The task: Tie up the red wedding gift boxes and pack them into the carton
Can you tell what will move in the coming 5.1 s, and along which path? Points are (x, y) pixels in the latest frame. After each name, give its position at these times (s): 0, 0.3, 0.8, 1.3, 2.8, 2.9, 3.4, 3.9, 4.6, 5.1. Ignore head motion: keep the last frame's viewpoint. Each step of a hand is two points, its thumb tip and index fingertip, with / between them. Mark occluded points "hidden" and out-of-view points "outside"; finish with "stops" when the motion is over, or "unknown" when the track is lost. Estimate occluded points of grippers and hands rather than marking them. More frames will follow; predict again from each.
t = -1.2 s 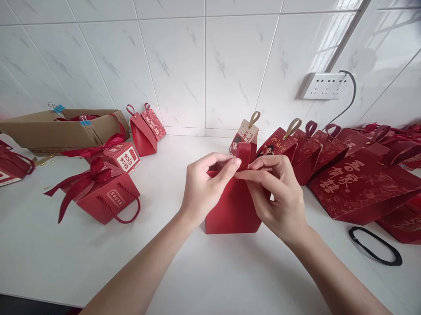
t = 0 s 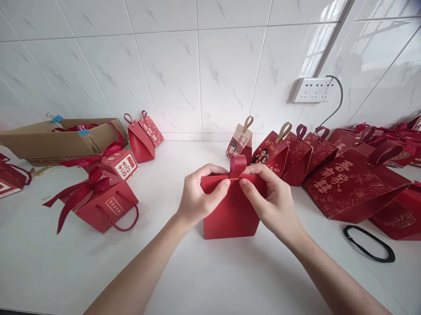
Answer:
left hand: (228, 179)/(229, 180) (227, 178)/(228, 183) (231, 179)/(233, 181) (230, 180)/(229, 186) (228, 172)/(221, 184) (228, 172)/(220, 186) (230, 181)/(225, 192) (229, 179)/(221, 182) (225, 178)/(219, 182) (222, 181)/(219, 189)
right hand: (243, 178)/(241, 178) (243, 178)/(240, 179) (243, 179)/(241, 179) (240, 181)/(239, 182) (239, 172)/(239, 175) (240, 172)/(241, 177) (244, 181)/(245, 187) (245, 178)/(243, 181) (245, 179)/(241, 179) (245, 178)/(240, 179)

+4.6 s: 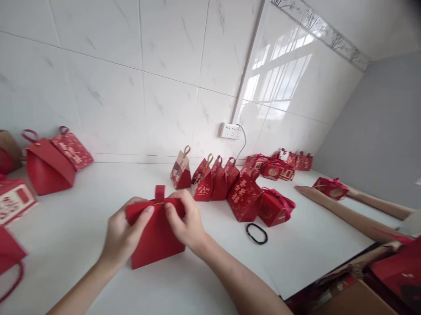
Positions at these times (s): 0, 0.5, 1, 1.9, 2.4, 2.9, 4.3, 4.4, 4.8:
plain red gift box with window and loop handle: (158, 233) (161, 233) (159, 235) (156, 233) (156, 214) (154, 224) (157, 231) (161, 226) (158, 230)
right hand: (170, 205)/(169, 205) (171, 203)/(168, 205) (171, 203)/(168, 204) (170, 203)/(167, 206) (167, 203)/(164, 205) (169, 204)/(165, 206) (170, 206)/(173, 196) (171, 206)/(181, 187) (169, 204)/(173, 196)

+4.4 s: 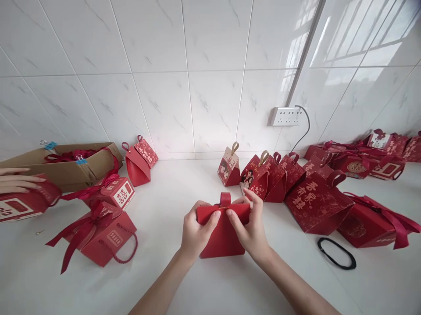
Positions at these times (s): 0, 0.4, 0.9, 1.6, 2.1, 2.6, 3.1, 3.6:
plain red gift box with window and loop handle: (223, 231) (221, 234) (222, 234) (225, 250) (239, 226) (220, 204) (222, 204) (249, 204)
left hand: (216, 213)/(211, 218) (216, 214)/(211, 218) (213, 216)/(212, 219) (204, 204)/(216, 220) (229, 230)/(231, 216) (204, 205)/(207, 205) (202, 203)/(207, 205) (211, 219)/(219, 212)
right hand: (230, 212)/(238, 194) (229, 211)/(230, 202) (225, 213)/(231, 213) (245, 201)/(238, 207) unknown

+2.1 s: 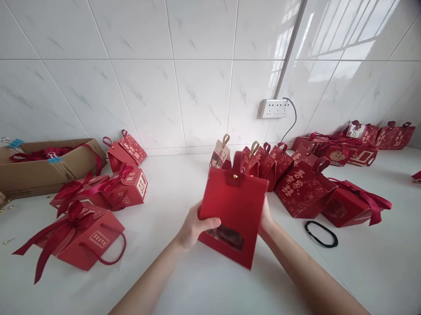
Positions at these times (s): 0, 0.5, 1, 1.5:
plain red gift box with window and loop handle: (232, 215) (212, 195) (214, 196) (241, 193)
left hand: (222, 220)/(224, 206) (196, 197)/(199, 197) (193, 195)/(199, 198) (203, 210)/(211, 203)

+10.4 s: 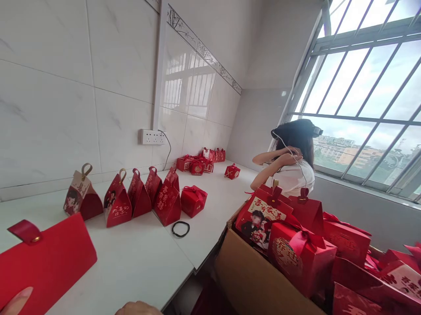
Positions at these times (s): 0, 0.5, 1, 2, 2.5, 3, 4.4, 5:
plain red gift box with window and loop handle: hidden hidden hidden (35, 280) (37, 298) (28, 306) outside outside

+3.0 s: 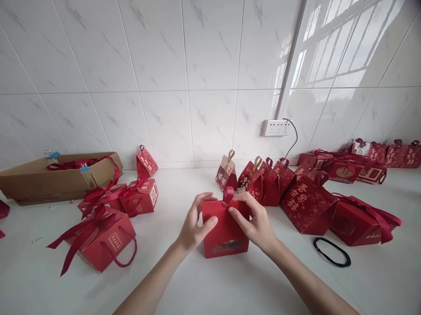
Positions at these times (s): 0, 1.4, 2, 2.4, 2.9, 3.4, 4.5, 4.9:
left hand: (216, 213)/(214, 198) (220, 204)/(226, 207) (223, 206)/(226, 210) (221, 205)/(216, 200) (222, 205)/(223, 208) (223, 207)/(222, 206) (222, 209)/(226, 192) (220, 209)/(226, 192)

